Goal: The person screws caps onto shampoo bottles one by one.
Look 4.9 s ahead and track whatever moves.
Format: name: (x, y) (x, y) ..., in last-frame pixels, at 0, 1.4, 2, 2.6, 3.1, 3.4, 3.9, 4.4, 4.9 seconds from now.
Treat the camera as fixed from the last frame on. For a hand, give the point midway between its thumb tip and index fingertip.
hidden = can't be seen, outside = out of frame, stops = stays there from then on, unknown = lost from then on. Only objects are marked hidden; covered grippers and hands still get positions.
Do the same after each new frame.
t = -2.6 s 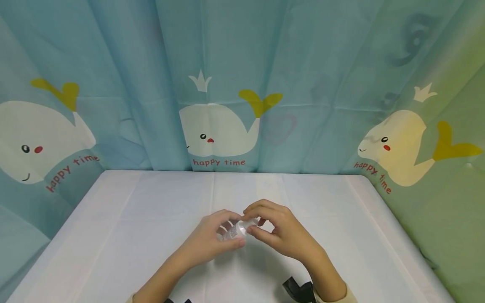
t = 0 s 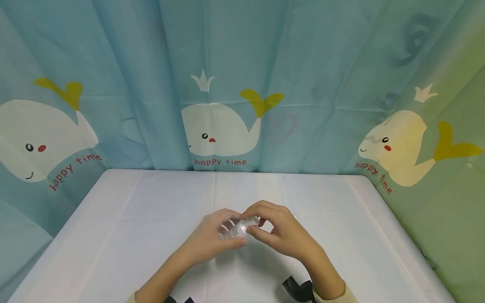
white bottle cap: (247, 225) (247, 223) (246, 224) (246, 221) (246, 225) (247, 224) (245, 220) (235, 213) (228, 216)
left hand: (247, 231) (245, 230) (246, 230) (245, 229) (245, 231) (246, 230) (245, 227) (238, 219) (232, 222)
right hand: (245, 225) (244, 225) (247, 226) (245, 223) (248, 226) (248, 226) (246, 218) (240, 222) (234, 227)

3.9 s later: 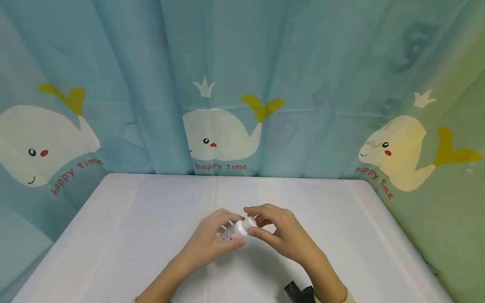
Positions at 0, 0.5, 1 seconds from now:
white bottle cap: (246, 225) (236, 217) (229, 220)
left hand: (246, 232) (239, 223) (233, 227)
right hand: (247, 223) (241, 227) (235, 232)

